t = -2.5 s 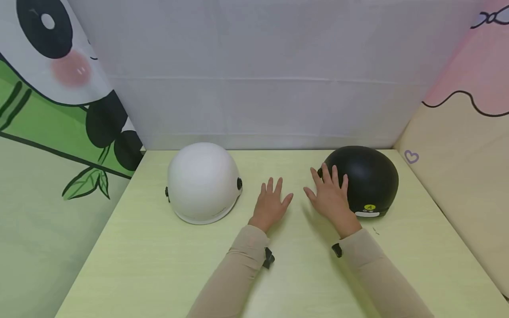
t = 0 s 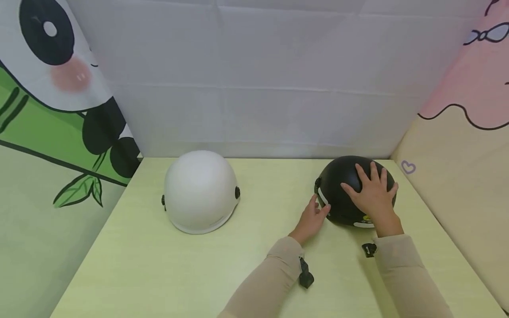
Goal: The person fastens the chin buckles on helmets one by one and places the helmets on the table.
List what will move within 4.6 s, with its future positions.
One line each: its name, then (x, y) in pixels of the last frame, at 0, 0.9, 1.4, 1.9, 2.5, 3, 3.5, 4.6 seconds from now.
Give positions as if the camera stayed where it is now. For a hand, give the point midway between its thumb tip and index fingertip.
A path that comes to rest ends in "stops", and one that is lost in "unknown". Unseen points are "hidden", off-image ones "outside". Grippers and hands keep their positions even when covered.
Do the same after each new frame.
left hand: (315, 198) (322, 198) (322, 198) (322, 196) (323, 192) (323, 189) (325, 188) (326, 184)

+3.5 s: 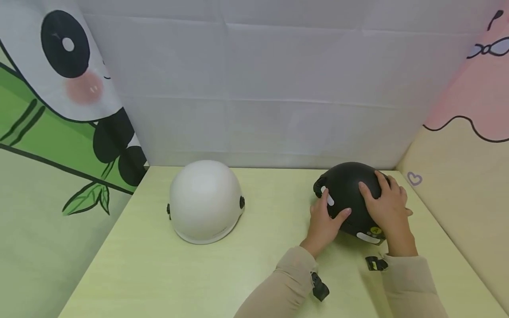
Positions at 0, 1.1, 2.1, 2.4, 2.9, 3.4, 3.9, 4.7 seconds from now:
left hand: (331, 198) (331, 194) (335, 194) (334, 193) (334, 193) (330, 194) (332, 196) (324, 209)
right hand: (361, 177) (369, 179) (375, 186) (374, 185) (359, 169) (353, 170) (358, 172) (359, 172)

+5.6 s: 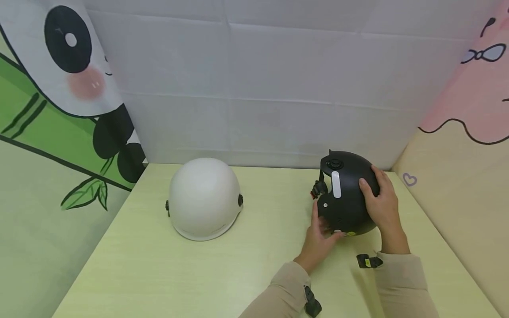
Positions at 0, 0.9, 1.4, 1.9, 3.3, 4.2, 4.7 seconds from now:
black helmet: (350, 193) (349, 192) (349, 192) (349, 192) (346, 198) (339, 195) (335, 197)
left hand: (322, 215) (322, 207) (322, 206) (322, 207) (332, 221) stops

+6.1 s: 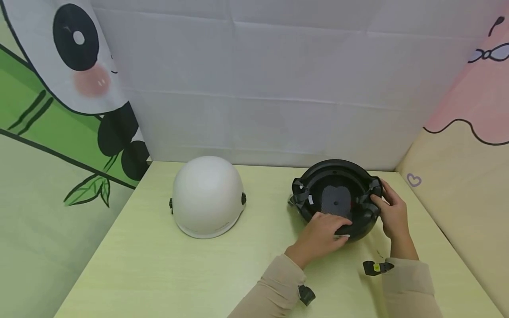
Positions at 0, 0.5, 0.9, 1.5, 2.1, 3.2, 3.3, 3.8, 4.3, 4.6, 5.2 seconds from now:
left hand: (342, 229) (346, 234) (354, 226) (355, 233) (327, 213) (284, 196) stops
right hand: (366, 185) (367, 191) (368, 183) (367, 189) (370, 184) (375, 180) (374, 180) (366, 184) (364, 188) (362, 190) (359, 199)

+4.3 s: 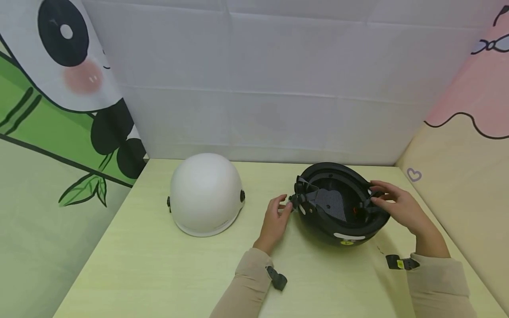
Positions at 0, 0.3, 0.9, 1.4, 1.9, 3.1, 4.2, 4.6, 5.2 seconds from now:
left hand: (282, 198) (281, 197) (282, 194) (283, 195) (281, 195) (280, 196) (277, 194) (272, 188) (271, 185)
right hand: (363, 189) (361, 192) (358, 200) (358, 203) (357, 205) (362, 212) (363, 213) (363, 210) (360, 200)

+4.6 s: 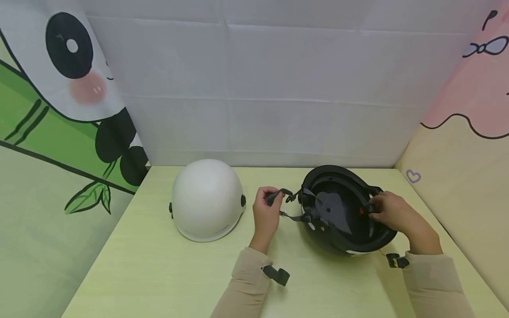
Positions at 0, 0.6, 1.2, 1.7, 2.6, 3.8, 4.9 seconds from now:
left hand: (273, 192) (271, 188) (274, 186) (280, 185) (283, 190) (290, 190) (294, 196)
right hand: (362, 211) (359, 202) (357, 196) (358, 193) (358, 191) (360, 193) (362, 191)

